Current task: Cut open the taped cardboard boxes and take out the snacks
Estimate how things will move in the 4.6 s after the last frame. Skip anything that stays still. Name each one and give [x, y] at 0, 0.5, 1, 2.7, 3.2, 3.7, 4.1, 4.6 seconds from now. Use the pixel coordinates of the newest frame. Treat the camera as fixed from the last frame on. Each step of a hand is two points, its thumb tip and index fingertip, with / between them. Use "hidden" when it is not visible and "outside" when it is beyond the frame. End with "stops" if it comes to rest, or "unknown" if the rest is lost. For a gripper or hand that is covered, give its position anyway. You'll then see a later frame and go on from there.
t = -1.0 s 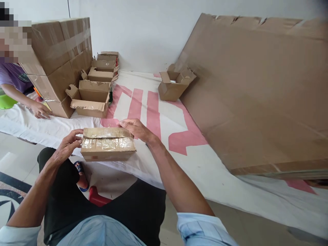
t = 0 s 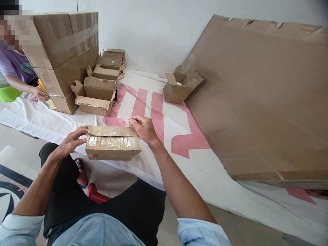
small taped cardboard box: [113, 143] [113, 143] [113, 143] [113, 148] [115, 144] [119, 145] [121, 146] [122, 143]
green utility knife: hidden [156, 148] [155, 146] [97, 144] [131, 136] [138, 134] [181, 128] [156, 148]
left hand: [89, 140]/[91, 136] [91, 138]/[90, 137] [91, 143]/[94, 132] [92, 147]/[96, 135] [93, 141]/[96, 129] [98, 143]/[104, 136] [99, 143]/[105, 135] [104, 151]/[106, 125]
right hand: [129, 121]/[128, 125] [153, 150]/[154, 148] [155, 135]/[152, 141] [101, 137]/[104, 137] [137, 132]/[133, 131] [143, 131]/[141, 129] [178, 128]/[169, 125] [150, 144]/[148, 140]

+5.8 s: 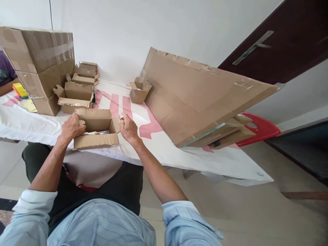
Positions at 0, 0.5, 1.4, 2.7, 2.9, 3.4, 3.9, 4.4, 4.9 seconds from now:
white Super Meal snack packet: [96, 133] [96, 133] [94, 137] [96, 127] [98, 121] [100, 108] [94, 107] [93, 107] [91, 103]
left hand: [82, 128]/[80, 119] [71, 129]/[73, 120] [83, 147]/[78, 122] [85, 142]/[79, 119] [85, 141]/[80, 119] [85, 127]/[78, 112] [91, 117]/[88, 111] [92, 118]/[86, 111] [87, 112]/[82, 107]
right hand: [122, 121]/[118, 114] [116, 125]/[109, 123] [108, 136]/[109, 137] [103, 122]/[102, 124] [107, 115]/[108, 118] [108, 103]/[111, 109] [106, 106]/[105, 108] [105, 110]/[110, 111] [99, 110]/[104, 114]

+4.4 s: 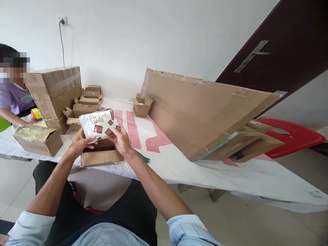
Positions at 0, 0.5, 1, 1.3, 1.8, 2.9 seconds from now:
white Super Meal snack packet: [98, 125] [97, 121] [95, 115] [96, 113] [97, 115] [96, 120]
left hand: [97, 135]/[92, 129] [93, 130]/[89, 124] [91, 124]/[88, 118] [91, 122]/[87, 114] [92, 124]/[87, 115] [90, 128]/[89, 121]
right hand: [110, 127]/[114, 127] [105, 127]/[109, 130] [106, 120]/[109, 124] [107, 119]/[107, 120] [107, 120]/[107, 120] [104, 124]/[105, 122]

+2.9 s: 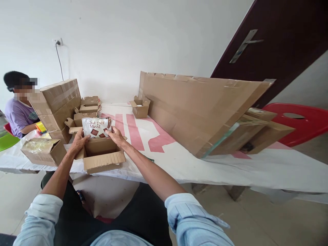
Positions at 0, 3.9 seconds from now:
white Super Meal snack packet: [96, 128] [119, 136]
left hand: [92, 136]/[90, 129] [111, 136]/[113, 132]

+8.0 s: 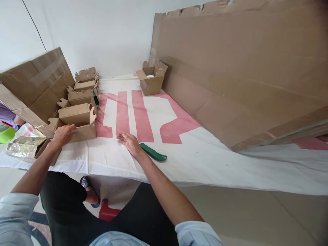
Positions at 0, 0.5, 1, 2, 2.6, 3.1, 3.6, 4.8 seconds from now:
small taped cardboard box: [76, 123] [75, 118] [76, 117] [75, 122] [70, 126] stops
green utility knife: [153, 153] [153, 153] [153, 153] [146, 152] [150, 149] [152, 151] [142, 153] [138, 155]
small cardboard box with shiny tape: [28, 149] [28, 149] [28, 149] [28, 149] [28, 149] [28, 149] [28, 149] [38, 155]
left hand: [71, 133]/[74, 132] [75, 129]/[75, 126] [75, 126]/[75, 123] [75, 137]/[74, 123] [102, 175]/[103, 168] [93, 182]/[96, 178] [78, 182]/[80, 178] [24, 151]/[19, 150]
right hand: [121, 133]/[119, 134] [121, 134]/[119, 134] [121, 135]/[118, 135] [137, 148]/[137, 146] [152, 152]/[153, 150] [152, 152]/[154, 152] [145, 153]/[144, 148] [141, 155]/[141, 151]

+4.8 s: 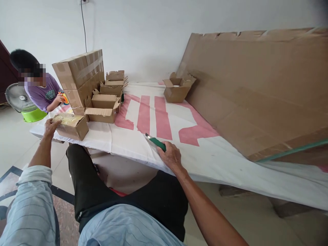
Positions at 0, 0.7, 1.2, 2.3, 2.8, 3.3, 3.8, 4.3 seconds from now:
small cardboard box with shiny tape: [71, 126] [108, 135] [119, 137] [124, 137] [125, 137] [125, 137] [123, 140] [124, 141]
left hand: [61, 121]/[56, 119] [99, 135]/[90, 130] [100, 132]/[100, 130] [107, 132]/[103, 133] [107, 132]/[106, 133] [108, 132]/[104, 135] stops
right hand: [158, 147]/[159, 144] [160, 144]/[161, 143] [152, 138]/[151, 136] [142, 144]/[141, 138] [148, 140]/[147, 136] [144, 136]/[143, 131] [112, 128]/[108, 126] [111, 129]/[108, 132]

